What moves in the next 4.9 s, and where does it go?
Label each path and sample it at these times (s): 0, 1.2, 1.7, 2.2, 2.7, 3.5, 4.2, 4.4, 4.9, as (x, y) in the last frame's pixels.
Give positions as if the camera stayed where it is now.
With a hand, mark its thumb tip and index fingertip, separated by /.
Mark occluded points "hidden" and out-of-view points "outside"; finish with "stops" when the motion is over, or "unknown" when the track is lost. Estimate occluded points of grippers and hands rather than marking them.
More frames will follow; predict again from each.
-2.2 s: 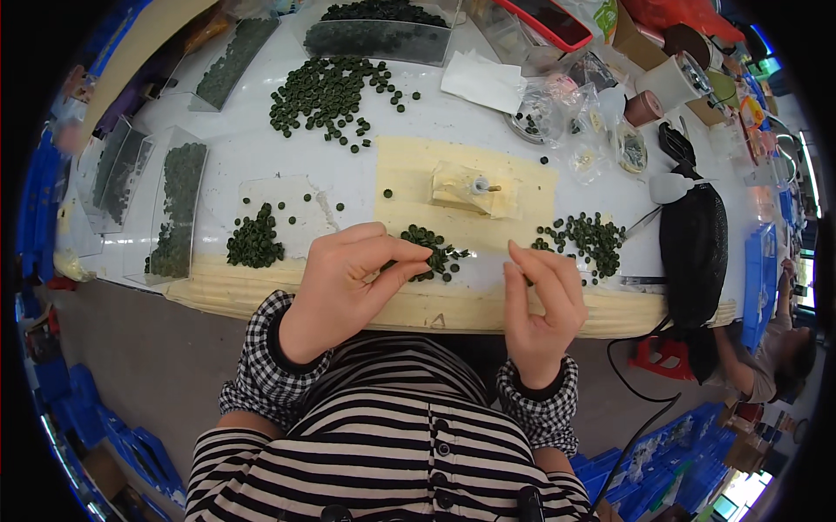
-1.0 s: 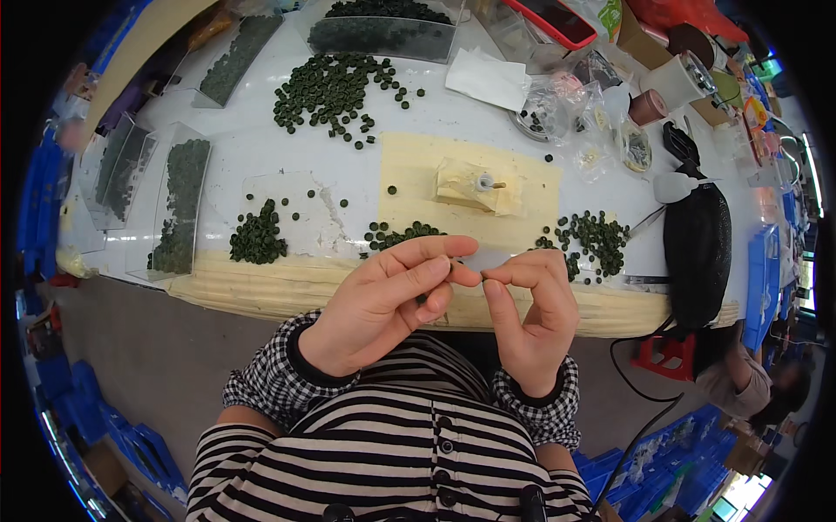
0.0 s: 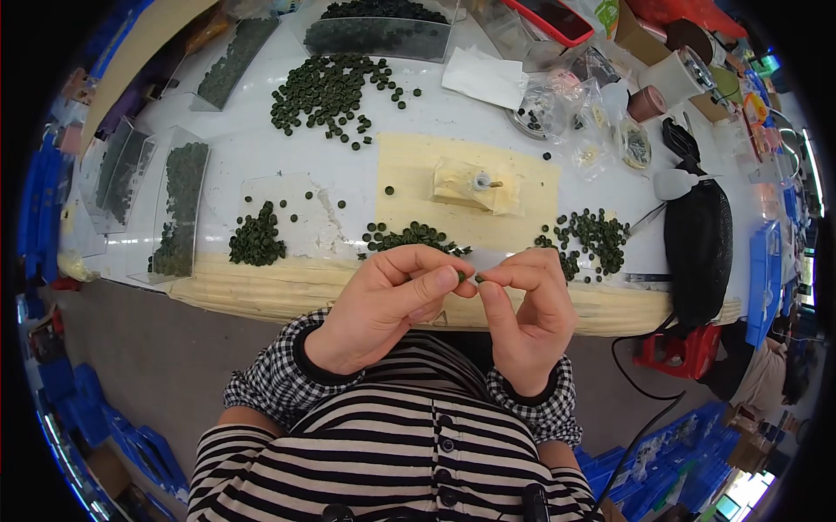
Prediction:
left hand: (442, 268)/(465, 270) (455, 284)/(464, 257) (455, 297)/(468, 273) (456, 294)/(471, 271) (454, 288)/(472, 263) (452, 288)/(467, 265) (395, 248)/(399, 222) (360, 222)/(371, 196) (399, 248)/(445, 269)
right hand: (478, 284)/(487, 277) (471, 301)/(474, 274) (470, 309)/(471, 286) (469, 309)/(472, 286) (471, 306)/(474, 279) (469, 307)/(471, 281) (539, 246)/(548, 233) (524, 250)/(530, 242) (508, 270)/(516, 263)

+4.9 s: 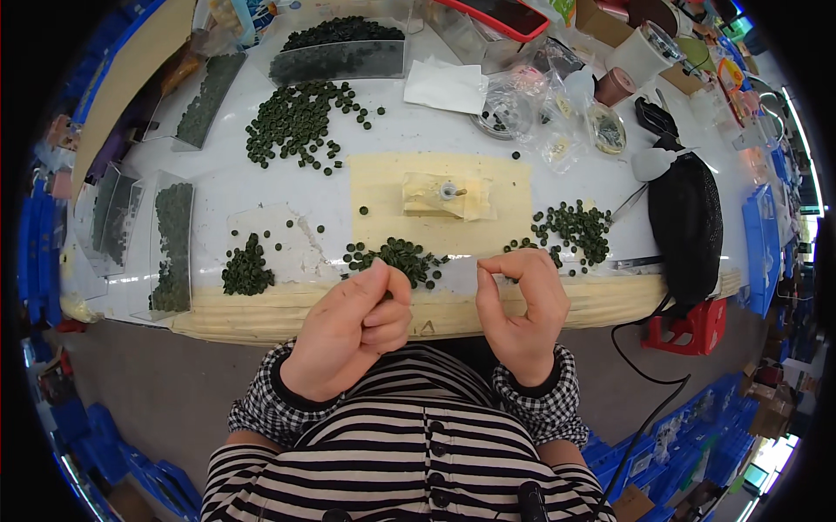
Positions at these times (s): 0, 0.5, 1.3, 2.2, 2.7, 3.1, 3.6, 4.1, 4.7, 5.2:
small dark green bead: hidden (474, 284) (441, 303) (437, 292) (443, 287) (442, 291) (439, 259) (436, 231) stops
left hand: (374, 266)/(420, 281) (412, 284)/(438, 278) (427, 314)/(432, 290) (434, 306)/(432, 289) (429, 290)/(437, 277) (432, 297)/(438, 283) (369, 265)/(370, 232) (347, 249)/(379, 243) (413, 290)/(432, 280) (431, 290)/(447, 268)
right hand: (486, 273)/(491, 266) (471, 299)/(476, 283) (447, 308)/(453, 297) (451, 312)/(447, 292) (453, 313)/(449, 290) (451, 315)/(449, 291) (501, 263)/(507, 253) (489, 270)/(491, 262) (480, 290)/(486, 274) (474, 294)/(472, 279)

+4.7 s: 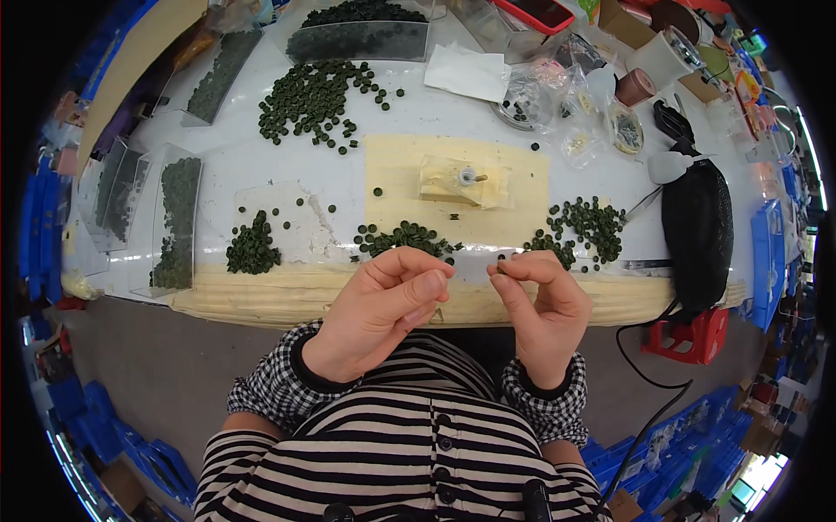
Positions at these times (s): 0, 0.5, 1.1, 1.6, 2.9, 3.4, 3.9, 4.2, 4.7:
small dark green bead: (500, 270) (488, 270) (469, 279) (463, 282) (462, 281) (464, 282) (464, 282) (464, 281) hidden
left hand: (428, 275)/(447, 266) (446, 276)/(463, 255) (449, 293)/(459, 273) (446, 291)/(456, 279) (443, 292)/(454, 274) (443, 292)/(453, 276) (450, 288)/(461, 273) (448, 284)/(461, 270) (403, 257)/(402, 226)
right hand: (494, 280)/(502, 264) (488, 283)/(488, 268) (470, 289)/(480, 277) (460, 312)/(464, 286) (461, 302)/(462, 284) (461, 305)/(466, 285) (463, 306)/(465, 288) (466, 304)/(468, 286) (513, 270)/(517, 261)

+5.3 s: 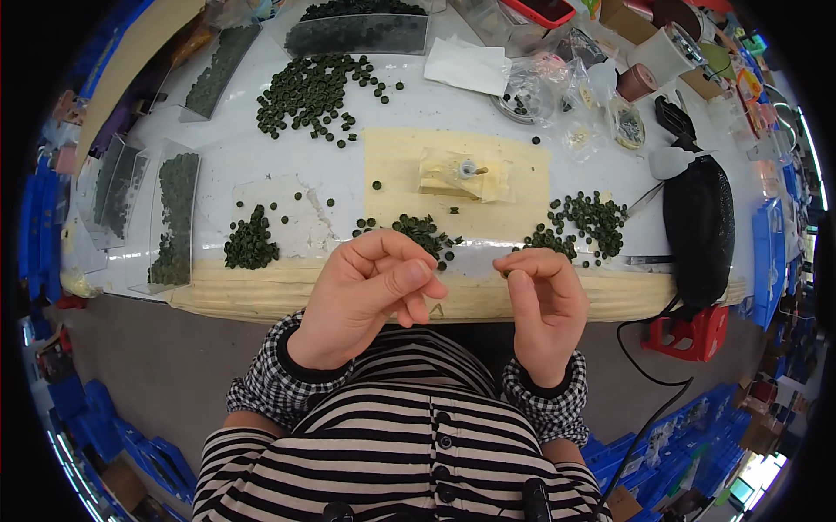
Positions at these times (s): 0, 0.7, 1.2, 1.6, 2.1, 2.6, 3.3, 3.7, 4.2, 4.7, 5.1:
small dark green bead: (504, 273) (488, 273) (479, 281) (469, 280) (465, 280) (465, 278) (464, 275) (459, 286) (424, 274) (393, 279) (391, 273)
small dark green bead: hidden (456, 267) (460, 285) hidden hidden hidden hidden hidden hidden hidden hidden
left hand: (405, 258)/(428, 259) (445, 269)/(468, 254) (446, 294)/(458, 276) (451, 294)/(459, 271) (446, 293)/(451, 269) (445, 286)/(451, 252) (445, 284)/(434, 211) (436, 291)/(437, 244) (408, 282)/(417, 267) (384, 279)/(392, 268) (386, 281)/(392, 262)
right hand: (508, 274)/(512, 266) (502, 274)/(485, 263) (475, 293)/(482, 279) (473, 287)/(483, 275) (471, 289)/(479, 276) (471, 289)/(474, 276) (470, 295)/(474, 273) (461, 308)/(461, 286) (437, 295)/(434, 272) (407, 302)/(400, 279) (409, 298)/(402, 275)

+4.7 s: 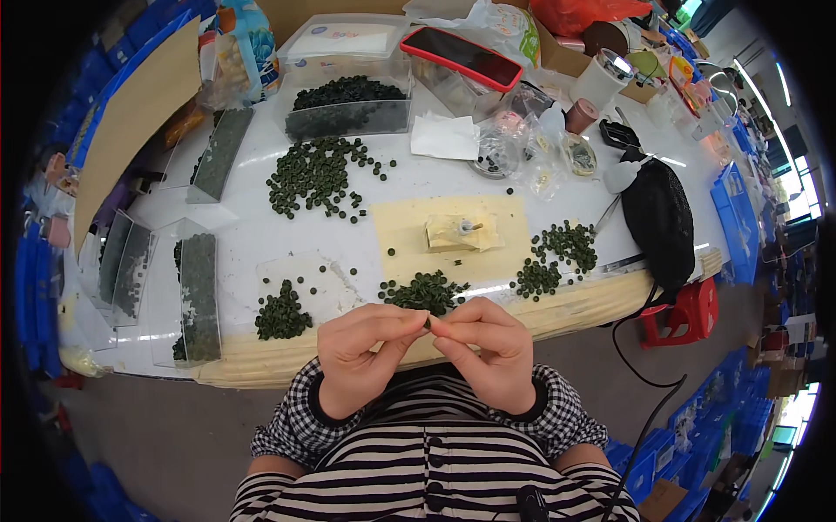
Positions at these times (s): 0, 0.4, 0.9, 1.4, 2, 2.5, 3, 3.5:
small dark green bead: (427, 322) (426, 317) (443, 313) (351, 316) (324, 325) (219, 340) (220, 325) (394, 288)
left hand: (413, 328)/(421, 316) (416, 328)/(420, 311) (428, 322)/(437, 307) (347, 324)/(346, 309) (317, 335)/(316, 317) (215, 351)/(210, 331) (215, 339)/(211, 318) (387, 298)/(389, 280)
right hand: (437, 341)/(430, 322) (438, 338)/(432, 319) (461, 332)/(458, 315) (528, 449)/(530, 456) (486, 350)/(480, 355) (469, 344)/(462, 348) (508, 386)/(510, 394) (531, 441)/(539, 449)

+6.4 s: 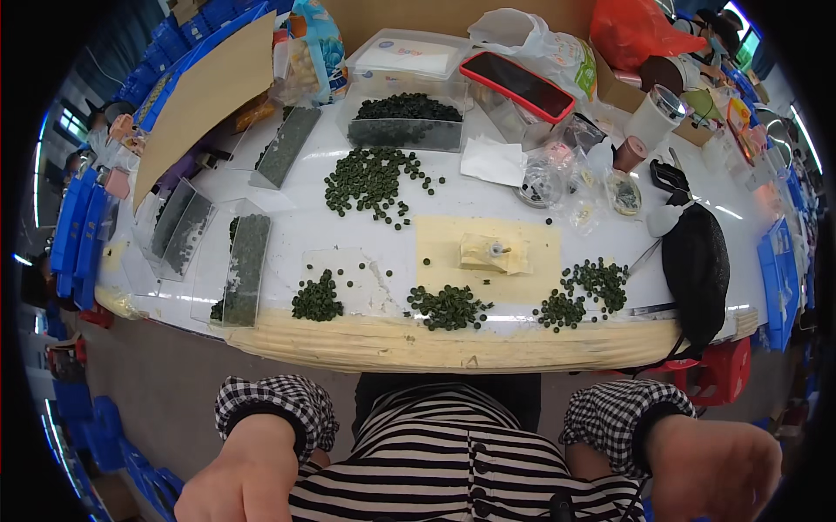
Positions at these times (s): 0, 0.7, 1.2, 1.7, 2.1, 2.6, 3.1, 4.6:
small dark green bead: hidden (402, 317) (436, 296) (463, 289) (472, 292) (472, 296) (465, 297) (472, 305)
left hand: outside (401, 322)/(398, 311) (422, 297)/(436, 286) (447, 286)/(473, 281) (459, 298)/(476, 283) (463, 311)/(470, 286) (450, 303)/(468, 289) (459, 316)/(468, 296)

